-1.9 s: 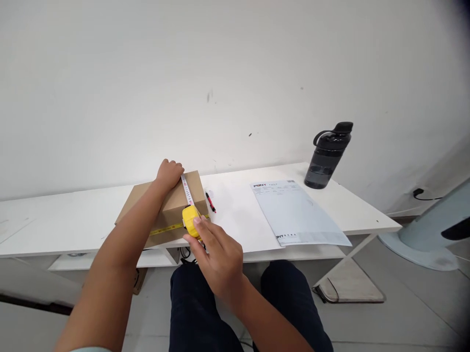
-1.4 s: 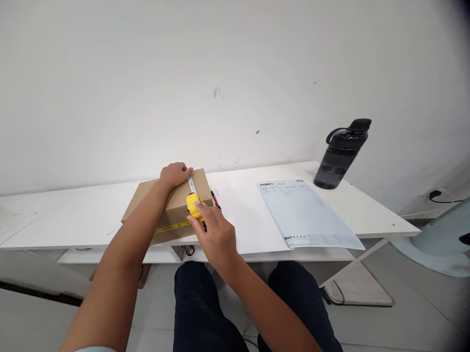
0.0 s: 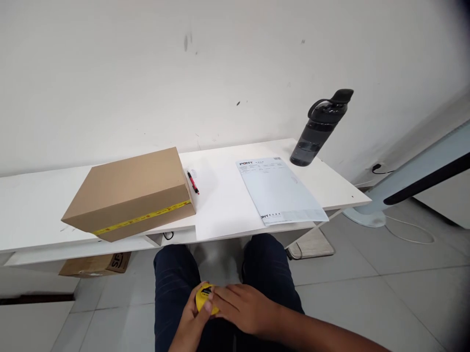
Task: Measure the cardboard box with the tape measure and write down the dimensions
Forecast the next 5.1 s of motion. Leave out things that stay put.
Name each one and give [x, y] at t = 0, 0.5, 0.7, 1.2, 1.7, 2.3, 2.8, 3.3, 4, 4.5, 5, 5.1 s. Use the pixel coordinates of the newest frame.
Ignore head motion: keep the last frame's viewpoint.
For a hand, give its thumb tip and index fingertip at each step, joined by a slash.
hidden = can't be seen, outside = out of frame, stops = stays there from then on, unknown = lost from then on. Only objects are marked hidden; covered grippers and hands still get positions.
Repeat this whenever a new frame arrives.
cardboard box with yellow tape: [132, 195] [132, 195] [132, 195] [126, 196] [112, 184] [131, 213] stops
yellow tape measure: [206, 298] [199, 314] [209, 294] [223, 288] [224, 292] [226, 293] [179, 298] [197, 185] [193, 182] [250, 275] [235, 296] [208, 283]
left hand: [206, 300]/[208, 283] [186, 310]/[198, 294] [168, 284]/[164, 255] [167, 204]/[168, 174] [33, 148]/[56, 170] [107, 156]/[95, 163] [140, 333]/[151, 320] [31, 244]/[45, 232] [63, 252]/[66, 234] [216, 344]/[214, 344] [255, 323]/[240, 270] [225, 308]/[215, 256]
right hand: [217, 312]/[206, 301] [202, 325]/[194, 305] [208, 305]/[206, 289] [214, 300]/[217, 285] [215, 298]/[220, 283] [217, 303]/[224, 278] outside/[179, 288] [189, 189]/[199, 167] [187, 188]/[196, 167] [248, 288]/[246, 271] [241, 292]/[220, 283] [231, 231]/[216, 239]

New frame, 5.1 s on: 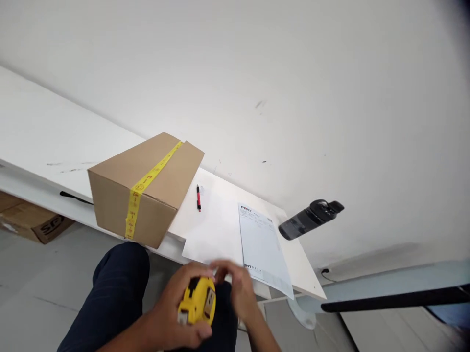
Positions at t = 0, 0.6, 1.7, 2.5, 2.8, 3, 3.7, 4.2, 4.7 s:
yellow tape measure: [198, 301] [204, 234] [209, 238] [210, 238] [210, 238] [210, 238] [210, 238] [211, 238] [211, 270]
red and black pen: [198, 198] [203, 199] [218, 193] [219, 192] [219, 192] [220, 191] [220, 191] [220, 194] [214, 195]
left hand: [211, 336]/[211, 277] [214, 242]/[206, 233] [218, 245]/[212, 233] [219, 246]/[212, 232] [219, 246]/[212, 232] [219, 246]/[212, 231] [220, 246]/[213, 231] [219, 250]/[217, 228] [226, 297]/[223, 266]
right hand: [237, 262]/[209, 261] [205, 188]/[202, 187] [207, 188]/[208, 197] [209, 188]/[210, 197] [209, 188]/[210, 197] [210, 188]/[211, 197] [212, 188]/[213, 197] [214, 185]/[214, 187] [218, 194]/[216, 187]

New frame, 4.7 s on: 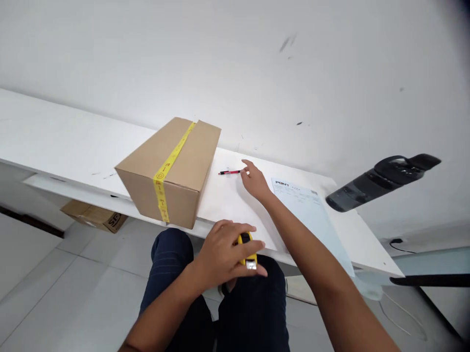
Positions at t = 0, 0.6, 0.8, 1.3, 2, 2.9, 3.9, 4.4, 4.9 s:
cardboard box with yellow tape: [170, 171] [170, 171] [170, 171] [170, 171] [170, 171] [173, 163] [181, 182] stops
yellow tape measure: [248, 250] [223, 286] [236, 248] [222, 182] [219, 177] [270, 256] [241, 283] [293, 151] [268, 156]
left hand: [268, 277]/[261, 246] [188, 317]/[207, 306] [107, 251]/[117, 247] [102, 171]/[113, 162] [125, 178]/[125, 166] [206, 185]/[198, 161] [207, 305]/[223, 305] [2, 188]/[16, 170] [91, 188]/[104, 166]
right hand: [243, 172]/[240, 164] [216, 310]/[210, 261] [232, 273]/[234, 226] [220, 197]/[228, 166] [217, 189]/[226, 160] [277, 265]/[271, 240] [239, 306]/[235, 255] [293, 155]/[291, 136] [266, 161]/[267, 141]

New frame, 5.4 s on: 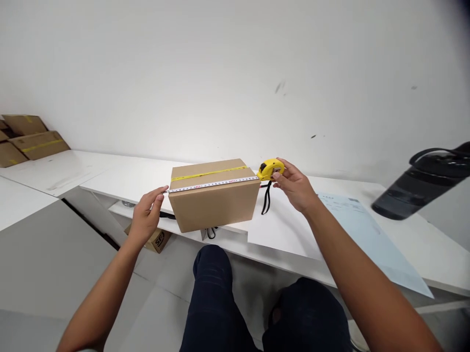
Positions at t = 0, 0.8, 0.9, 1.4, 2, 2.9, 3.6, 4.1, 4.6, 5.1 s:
cardboard box with yellow tape: [214, 195] [214, 195] [214, 195] [214, 195] [214, 195] [214, 195] [204, 167] [199, 186] stops
yellow tape measure: [271, 169] [271, 170] [271, 169] [270, 169] [294, 174] [253, 306] [254, 308] [260, 319] [261, 285] [251, 236]
left hand: [162, 196]/[166, 188] [168, 190]/[172, 186] [167, 191]/[173, 187] [171, 207]/[172, 188] [157, 214]/[161, 203] [207, 235]/[212, 208] [194, 161]/[183, 158] [178, 174]/[172, 182] [242, 311]/[244, 280] [172, 227]/[181, 220]
right hand: [273, 174]/[275, 159] [273, 174]/[275, 160] [273, 173]/[275, 160] [273, 173]/[274, 158] [295, 180]/[293, 161] [256, 314]/[247, 302] [258, 314]/[249, 305] [259, 321]/[259, 313] [272, 298]/[255, 283] [245, 245]/[250, 225]

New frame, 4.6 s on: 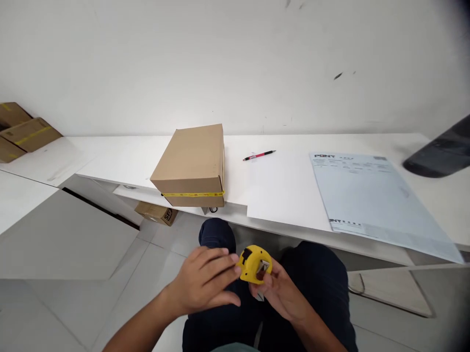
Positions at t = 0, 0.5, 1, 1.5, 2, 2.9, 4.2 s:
yellow tape measure: [255, 265] [240, 220] [248, 159] [232, 158] [254, 258] [253, 187] [256, 188]
red and black pen: [259, 155] [259, 155] [259, 155] [259, 155] [259, 155] [259, 155] [274, 151]
left hand: [233, 293]/[234, 265] [155, 215]/[159, 210] [138, 177]/[145, 170] [162, 182]/[158, 169] [239, 288]/[232, 278] [259, 188]/[254, 174] [260, 190]/[253, 175]
right hand: [266, 278]/[250, 260] [234, 231]/[241, 206] [242, 166]/[256, 142] [228, 165]/[236, 143] [258, 272]/[254, 239] [268, 149]/[264, 142] [254, 150]/[261, 158]

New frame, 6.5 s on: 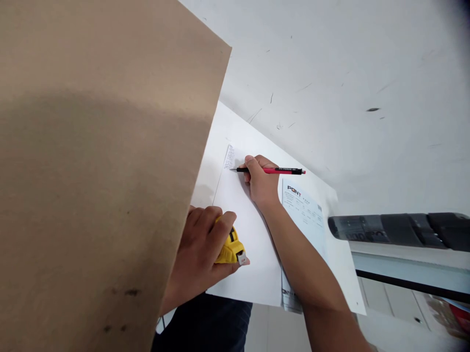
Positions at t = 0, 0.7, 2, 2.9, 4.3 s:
yellow tape measure: [231, 248] [232, 260] hidden hidden hidden
red and black pen: [269, 170] [273, 172] [240, 181] stops
left hand: [238, 255]/[234, 220] [240, 270]/[243, 234] unknown

